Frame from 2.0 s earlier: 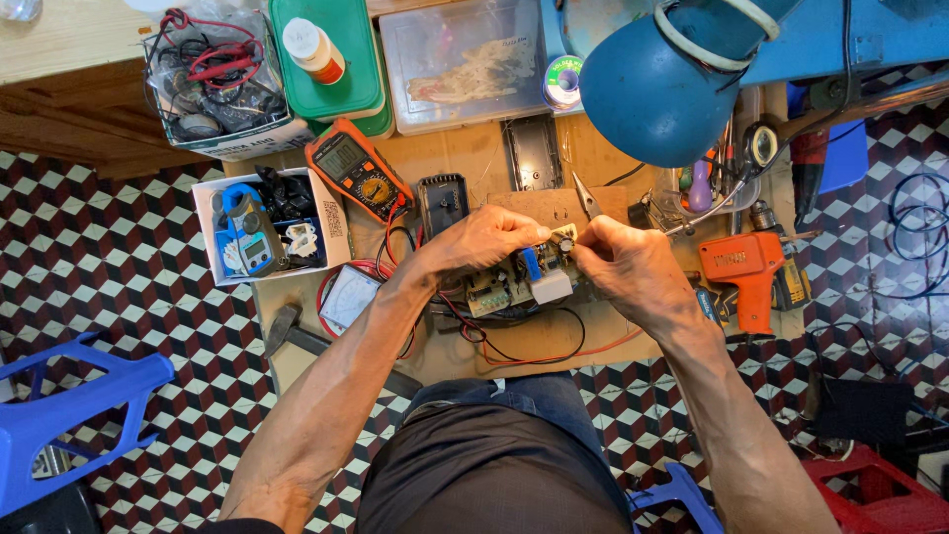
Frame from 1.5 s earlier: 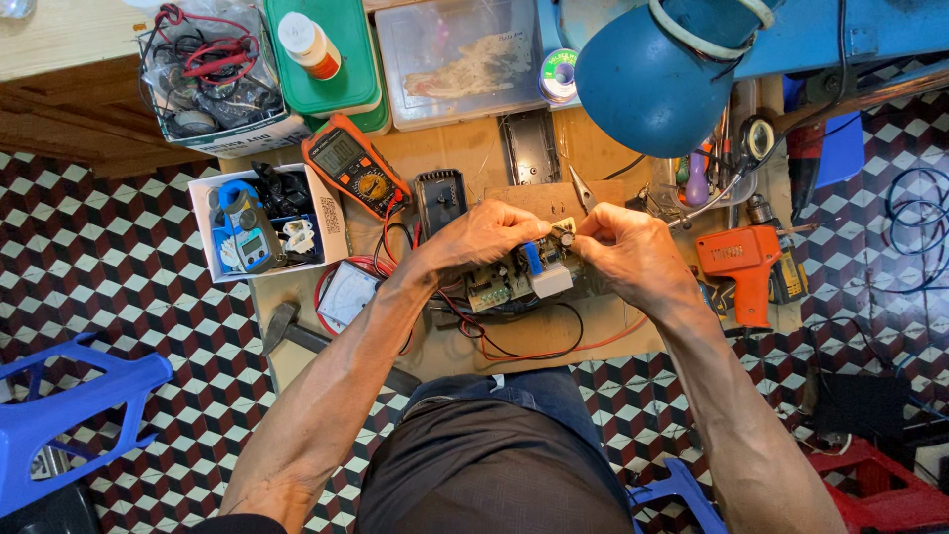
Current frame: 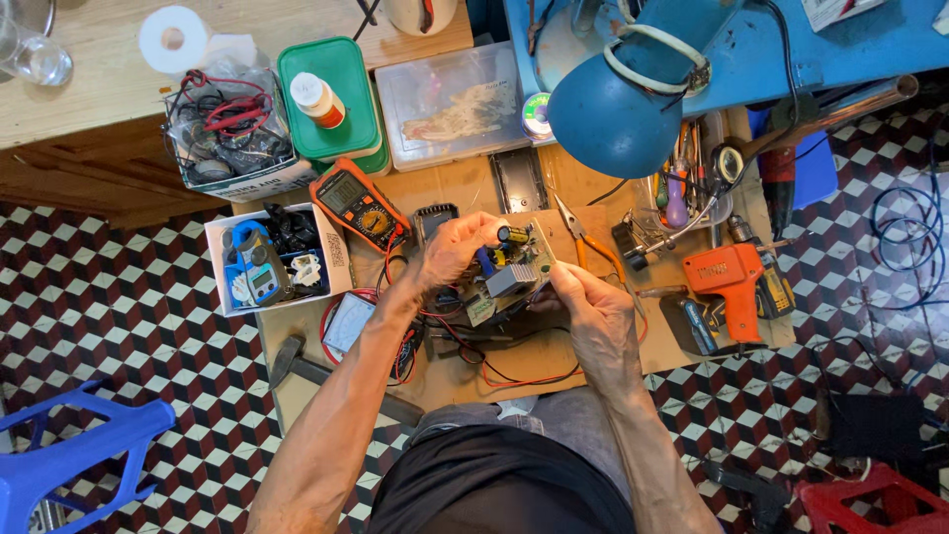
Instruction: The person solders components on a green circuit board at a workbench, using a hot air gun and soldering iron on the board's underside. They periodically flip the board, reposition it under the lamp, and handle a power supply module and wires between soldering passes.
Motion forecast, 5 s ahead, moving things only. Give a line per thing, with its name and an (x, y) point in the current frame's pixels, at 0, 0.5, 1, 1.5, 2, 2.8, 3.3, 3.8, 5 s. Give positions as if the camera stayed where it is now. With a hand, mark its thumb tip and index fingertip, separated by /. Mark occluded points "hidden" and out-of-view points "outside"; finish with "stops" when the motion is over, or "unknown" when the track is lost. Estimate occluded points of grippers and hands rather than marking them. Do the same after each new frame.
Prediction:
green circuit board with components: (510, 273) (580, 237) (585, 217) (557, 222) (560, 222) (561, 237) (566, 239) stops
left hand: (498, 224)/(509, 228) (590, 272)/(575, 209) (592, 230)/(573, 191) (555, 216)/(544, 193) (542, 197)/(544, 197) (542, 215)/(546, 215) (544, 219)/(547, 214) (541, 223)/(541, 218) (547, 222)/(550, 216)
right hand: (562, 271)/(537, 272) (605, 240)/(587, 242) (620, 231)/(606, 215) (549, 274)/(584, 174) (555, 262)/(584, 178) (569, 271)/(589, 192) (570, 267)/(590, 199) (566, 268)/(584, 203) (559, 280)/(585, 205)

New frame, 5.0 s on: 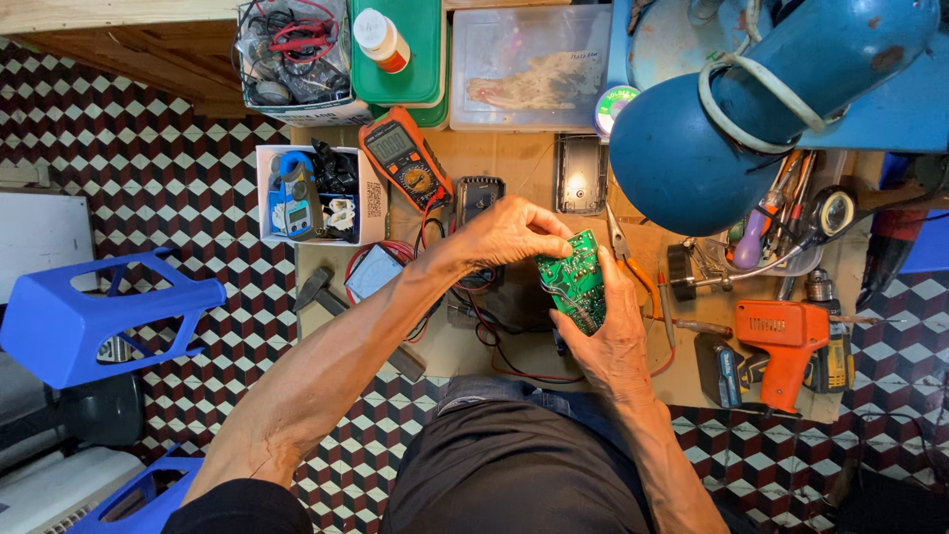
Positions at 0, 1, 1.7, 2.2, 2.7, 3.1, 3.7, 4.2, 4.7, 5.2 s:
green circuit board with components: (574, 282) (574, 278) (574, 280) (567, 277) (558, 273) (559, 276) (557, 276) (560, 277) (605, 276) (614, 281)
left hand: (561, 251)/(570, 243) (566, 248)/(572, 242) (568, 243)/(573, 243) (562, 238)/(558, 249) (549, 240)/(550, 247) (550, 240)/(552, 249) (547, 241)/(555, 248) (552, 242)/(559, 251) (595, 215)/(600, 236) (618, 205)/(617, 228)
right hand: (555, 317)/(605, 247) (555, 312)/(606, 245) (556, 313)/(608, 248) (556, 314)/(600, 244) (559, 315)/(581, 250) (558, 318)/(583, 251) (557, 317)/(584, 252) (559, 318)/(587, 253) (594, 315)/(616, 246) (615, 309)/(610, 250)

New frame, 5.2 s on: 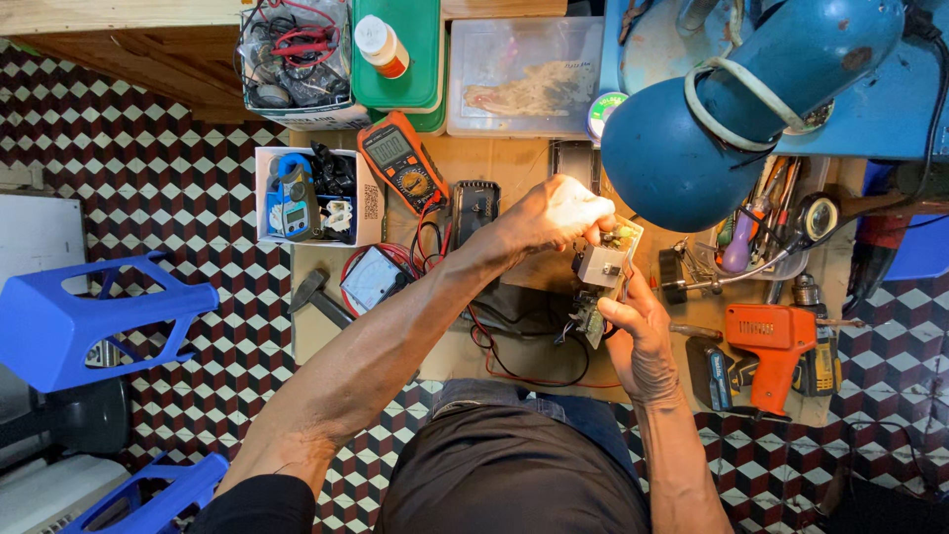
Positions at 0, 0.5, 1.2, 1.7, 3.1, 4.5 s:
left hand: (609, 205)/(607, 228) (613, 204)/(609, 228) (598, 224)/(595, 220) (589, 229)/(601, 215) (587, 230)/(587, 215) (579, 234)/(584, 222)
right hand: (606, 304)/(601, 249) (617, 301)/(607, 252) (635, 296)/(609, 266) (631, 291)/(589, 261) (629, 284)/(588, 264) (629, 292)/(599, 275)

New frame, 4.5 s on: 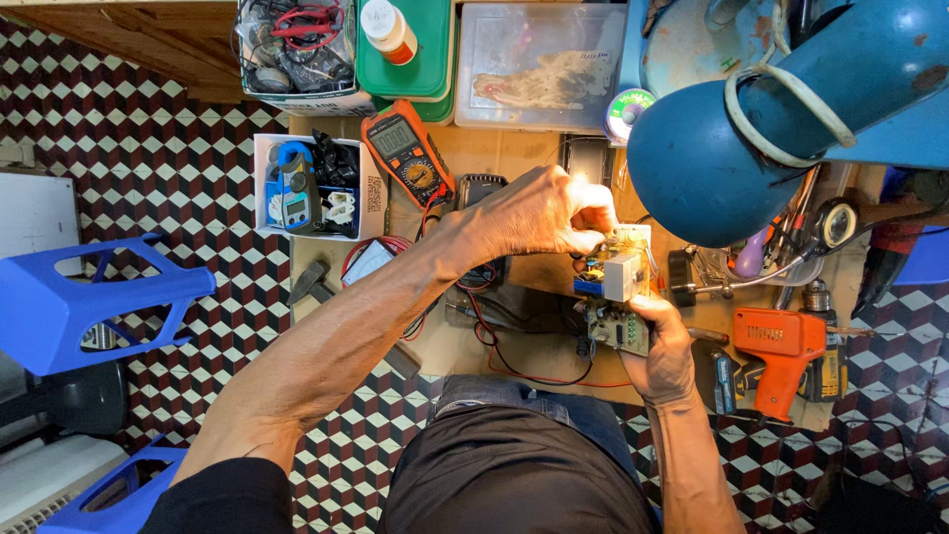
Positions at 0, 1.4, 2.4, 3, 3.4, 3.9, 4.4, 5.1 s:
left hand: (596, 239)/(601, 226) (601, 228)/(592, 210) (597, 229)/(589, 211) (588, 235)/(586, 219) stops
right hand: (644, 299)/(613, 280) (639, 284)/(595, 256) (642, 288)/(599, 265) (637, 290)/(590, 266) (634, 286)/(586, 254) stops

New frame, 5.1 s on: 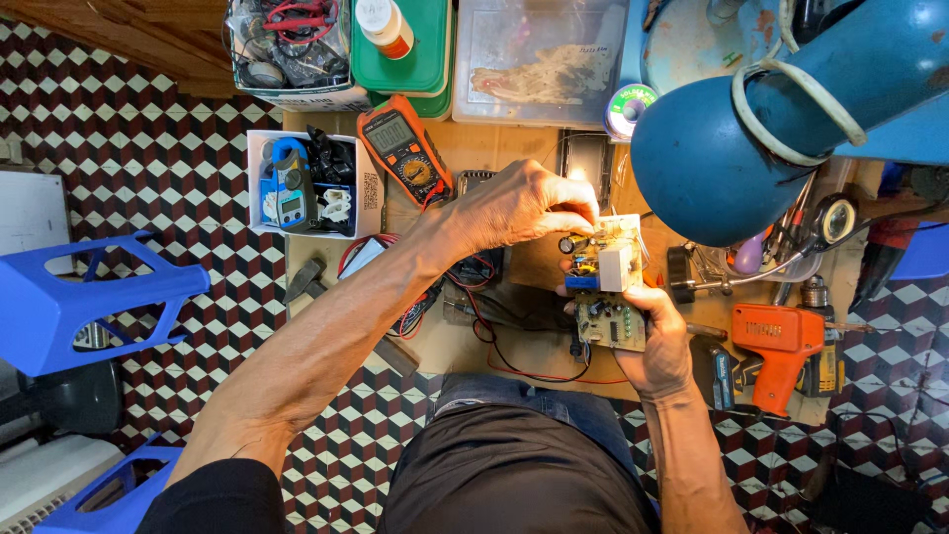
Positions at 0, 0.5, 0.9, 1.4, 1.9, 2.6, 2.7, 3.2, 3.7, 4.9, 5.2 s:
green circuit board with components: (607, 282) (606, 282) (604, 282) (606, 282) (606, 282) (569, 280) (556, 281) (463, 318) (423, 384) (586, 267) (580, 278)
left hand: (587, 232)/(588, 221) (584, 231)/(588, 221) (585, 230)/(586, 220) (584, 230)/(589, 222) (582, 229)/(585, 221) (543, 241)/(542, 231) (530, 246)/(530, 235) (436, 258)/(453, 284) (406, 341)/(428, 344) (547, 247)/(565, 246) (539, 256)/(557, 259)
right hand: (632, 287)/(585, 253) (632, 287)/(586, 253) (629, 286)/(582, 259) (633, 290)/(586, 264) (630, 289)/(585, 271) (568, 307)/(574, 254) (553, 311)/(560, 253) (455, 360)/(474, 293) (413, 425)/(429, 374) (608, 316)/(586, 246) (596, 328)/(584, 244)

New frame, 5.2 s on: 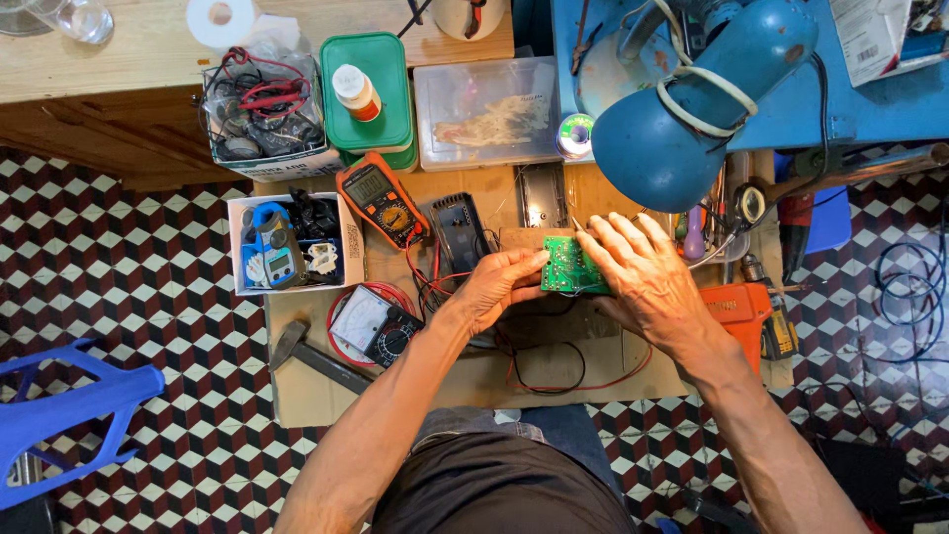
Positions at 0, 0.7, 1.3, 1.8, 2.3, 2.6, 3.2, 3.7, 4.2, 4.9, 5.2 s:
green circuit board with components: (580, 266) (576, 268) (578, 268) (577, 267) (595, 270) (602, 269) (607, 265) (599, 266) (601, 264) (605, 260) (608, 261)
orange soldering gun: (737, 313) (737, 313) (737, 313) (737, 313) (737, 313) (734, 314) (725, 315) (800, 336) (820, 242) (771, 200) (787, 195)
left hand: (540, 255)/(553, 258) (538, 259)/(554, 261) (541, 259)/(555, 258) (539, 264)/(554, 261) (544, 272)/(554, 261) (553, 271)/(556, 268) (561, 267)/(563, 264) (550, 268)/(555, 267) (553, 263)/(554, 263) stops
right hand: (602, 305)/(581, 231) (593, 303)/(581, 233) (596, 302)/(585, 232) (597, 301)/(585, 231) (647, 317)/(683, 281) (737, 323)/(753, 314) (750, 316)/(802, 299) (784, 336)/(820, 333) (812, 212)/(814, 211) (769, 171)/(778, 166) (763, 170)/(786, 157)

